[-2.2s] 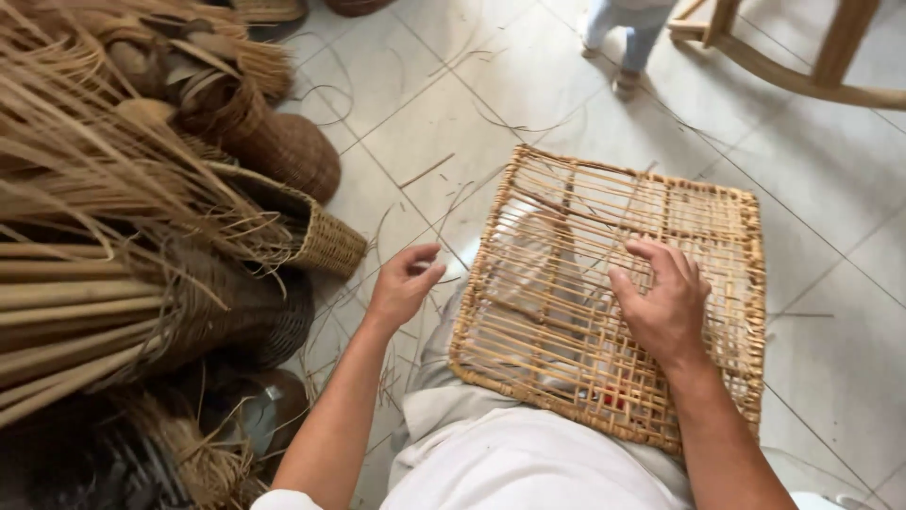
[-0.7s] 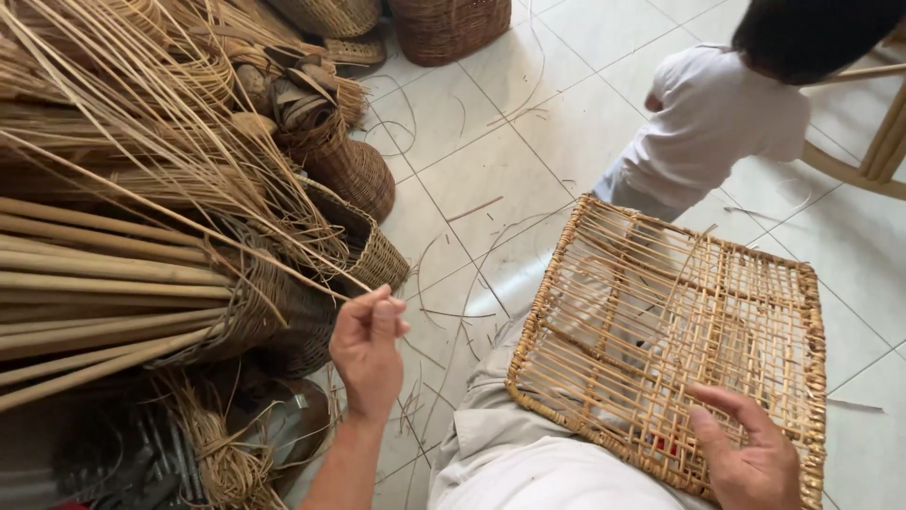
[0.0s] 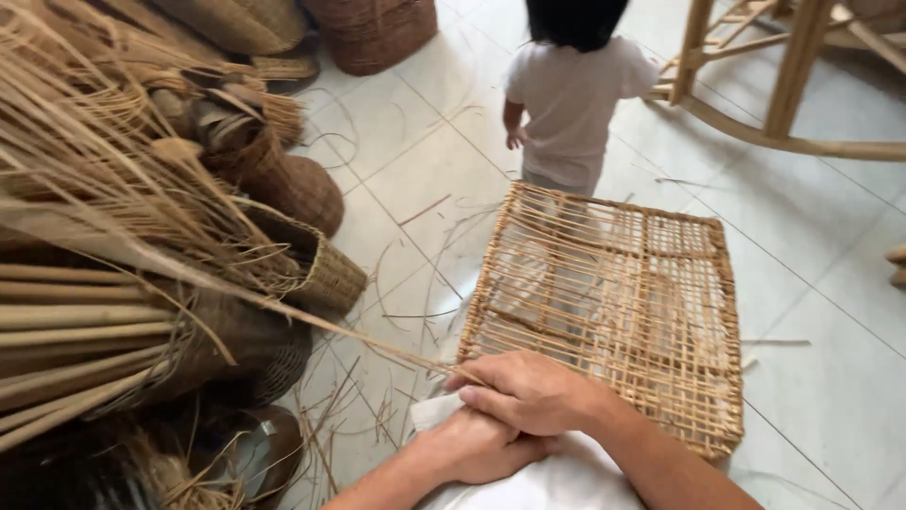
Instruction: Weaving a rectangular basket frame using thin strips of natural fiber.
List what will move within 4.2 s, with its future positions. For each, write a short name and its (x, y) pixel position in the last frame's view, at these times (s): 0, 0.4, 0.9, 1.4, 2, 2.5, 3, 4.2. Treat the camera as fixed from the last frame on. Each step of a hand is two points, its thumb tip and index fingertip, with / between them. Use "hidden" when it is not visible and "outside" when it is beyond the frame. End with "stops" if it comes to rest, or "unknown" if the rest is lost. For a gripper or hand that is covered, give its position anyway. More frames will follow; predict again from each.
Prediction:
rectangular woven basket frame: (606, 315) (606, 315) (601, 305) (605, 315) (597, 312) (597, 311) (604, 308) (590, 304)
long thin fiber strip: (290, 312) (468, 293) (435, 321) (453, 375) (282, 376) (238, 372) (290, 375) hidden
left hand: (550, 448)/(551, 406) (438, 358)/(444, 335) (386, 295)/(403, 296) (440, 334)/(453, 323) (318, 508)/(328, 505) (284, 492)/(288, 497) (361, 503)/outside (246, 244)/(248, 253)
right hand: (465, 390)/(447, 381) (534, 366)/(542, 391) (603, 403)/(610, 434) (475, 423)/(465, 398) (623, 395)/(607, 367) (627, 395)/(616, 375) (632, 394)/(620, 372) (628, 387)/(622, 375)

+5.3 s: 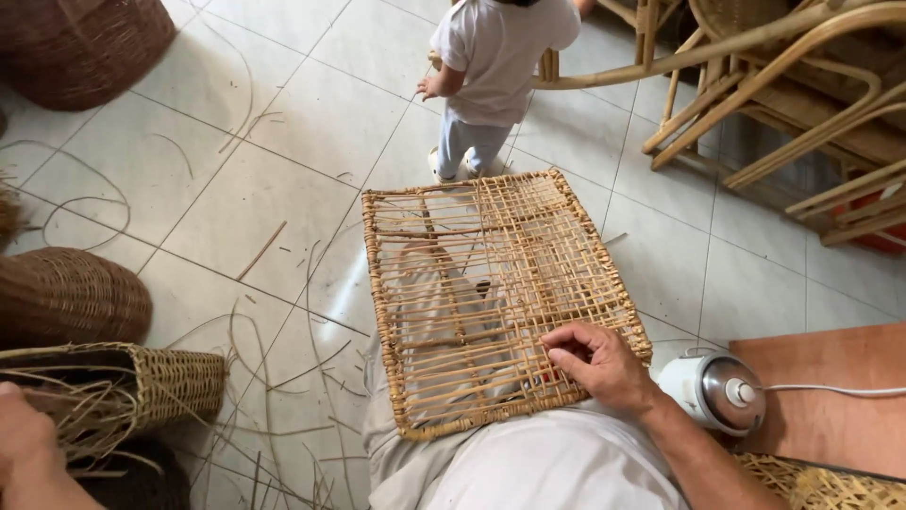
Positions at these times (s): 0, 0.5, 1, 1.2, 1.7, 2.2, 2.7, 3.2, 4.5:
rectangular woven basket frame: (495, 297) (501, 299) (515, 300) (523, 304) stops
long thin fiber strip: hidden hidden hidden hidden (366, 493) (563, 408) (585, 299) (695, 336) (530, 293)
right hand: (553, 355)/(543, 346) (550, 354)/(539, 343) (557, 360)/(546, 354) (558, 362)/(551, 358) (557, 432)/(499, 422) (888, 307)/(870, 332) outside/(832, 252) (717, 317)/(690, 339) (649, 326)/(639, 339)

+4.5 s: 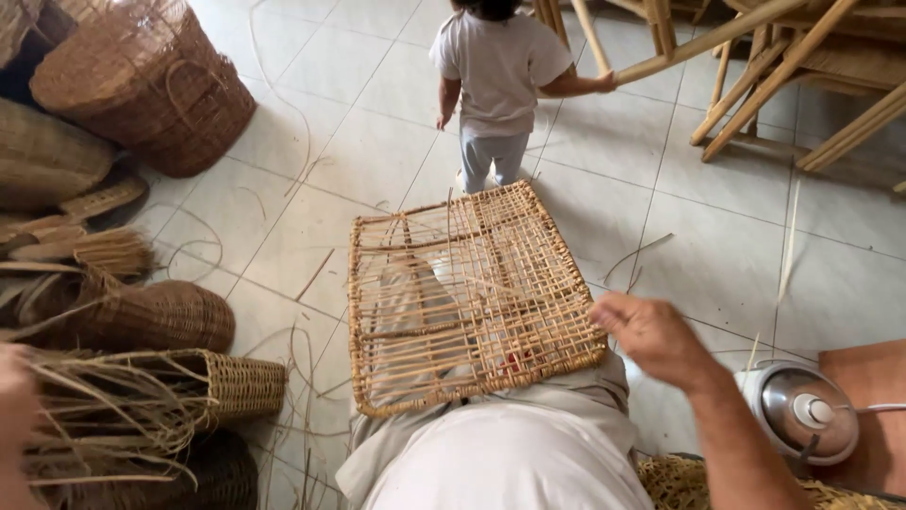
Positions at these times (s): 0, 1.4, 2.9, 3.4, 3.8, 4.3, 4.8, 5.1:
rectangular woven basket frame: (470, 297) (470, 297) (470, 297) (470, 297) (470, 291) (446, 292) (436, 318) (392, 369)
long thin fiber strip: (474, 283) (436, 245) (364, 353) (420, 322) (404, 266) (412, 237) (453, 256) (403, 306)
right hand: (591, 310)/(588, 325) (610, 299)/(609, 319) (519, 364)/(509, 352) (576, 234)/(556, 230) (552, 180)/(533, 190) (562, 197)/(534, 202) (574, 289)/(539, 279) (592, 341)/(528, 354)

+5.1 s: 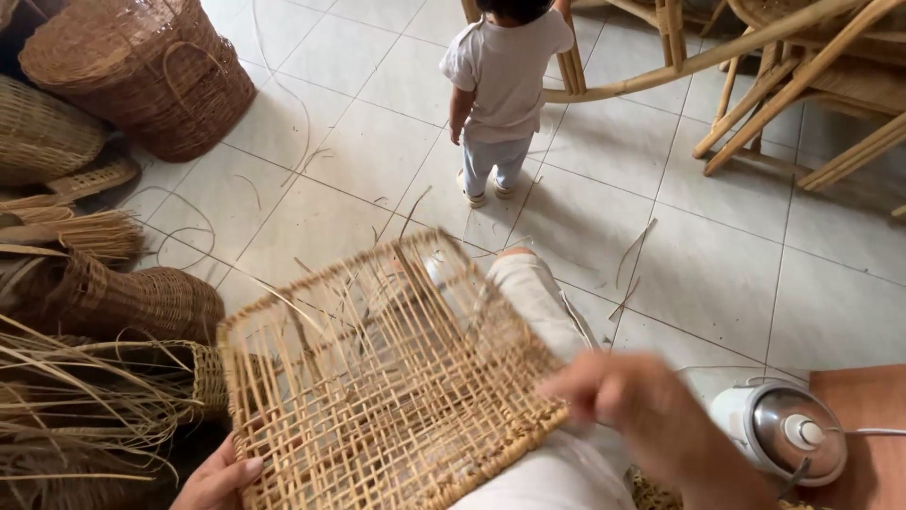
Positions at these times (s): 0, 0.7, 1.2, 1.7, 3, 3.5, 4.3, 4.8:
rectangular woven basket frame: (389, 382) (399, 361) (458, 331) (432, 336) (437, 320) stops
long thin fiber strip: (411, 333) (415, 237) (483, 261) (502, 272) (414, 357) (418, 345) (409, 334) (427, 335)
left hand: (282, 433)/(293, 405) (299, 410)/(293, 368) (420, 220)/(401, 213) (444, 281)/(439, 255) (361, 390)/(353, 391) (359, 361)/(363, 358) (352, 324)/(353, 319) (408, 334)/(412, 337)
right hand: (610, 385)/(539, 388) (493, 243)/(470, 244) (563, 375)/(510, 368) (475, 316)/(479, 345) (455, 346)/(451, 346) (459, 336)/(454, 334) (448, 338)/(458, 360) (453, 345)/(441, 344)

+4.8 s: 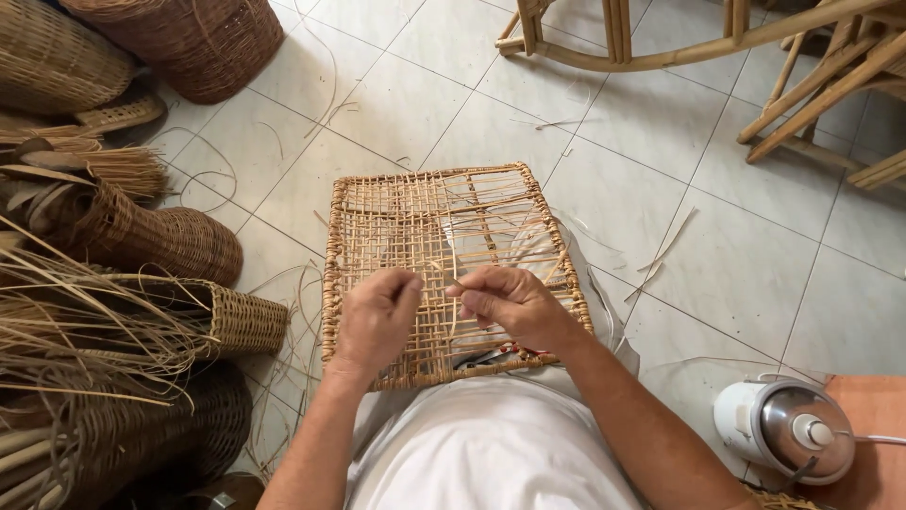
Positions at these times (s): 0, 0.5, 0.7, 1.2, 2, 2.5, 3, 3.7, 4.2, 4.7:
long thin fiber strip: (436, 286) (454, 304) (459, 304) (559, 265) (500, 246) (415, 253) (413, 254) (549, 182) (535, 170) (533, 156)
left hand: (417, 284)/(421, 288) (446, 316)/(439, 319) (450, 303)/(449, 307) (459, 350)/(454, 319) (403, 282)/(409, 290) (386, 263)/(390, 268) (393, 257)/(390, 256) (387, 287)/(380, 291) (408, 267)/(404, 268) (408, 241)/(403, 246)
right hand: (462, 298)/(450, 295) (458, 305)/(441, 306) (465, 309)/(456, 320) (510, 315)/(488, 316) (442, 258)/(441, 281) (436, 237)/(434, 248) (438, 252)/(433, 253) (440, 266)/(437, 267) (435, 259)/(436, 267) (444, 245)/(439, 246)

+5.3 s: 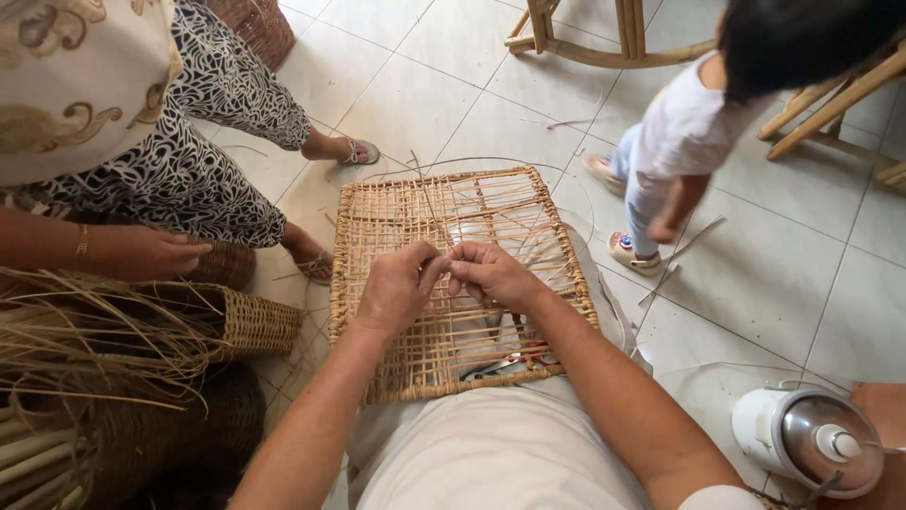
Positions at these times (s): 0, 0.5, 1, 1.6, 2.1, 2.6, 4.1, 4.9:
long thin fiber strip: (531, 163) (519, 161) (524, 162) (551, 158) (554, 154) (559, 159) stops
left hand: (444, 260)/(440, 261) (451, 277)/(446, 264) (441, 294)/(441, 292) (444, 291)/(441, 289) (438, 292)/(436, 294) (423, 252)/(421, 246) (462, 248)/(461, 254) (462, 272)/(432, 226)
right hand: (451, 264)/(444, 265) (449, 270)/(448, 273) (448, 281)/(448, 285) (450, 284)/(442, 277) (457, 275)/(445, 259) (455, 252)/(449, 257) (457, 257)/(457, 261) (458, 264)/(462, 266)

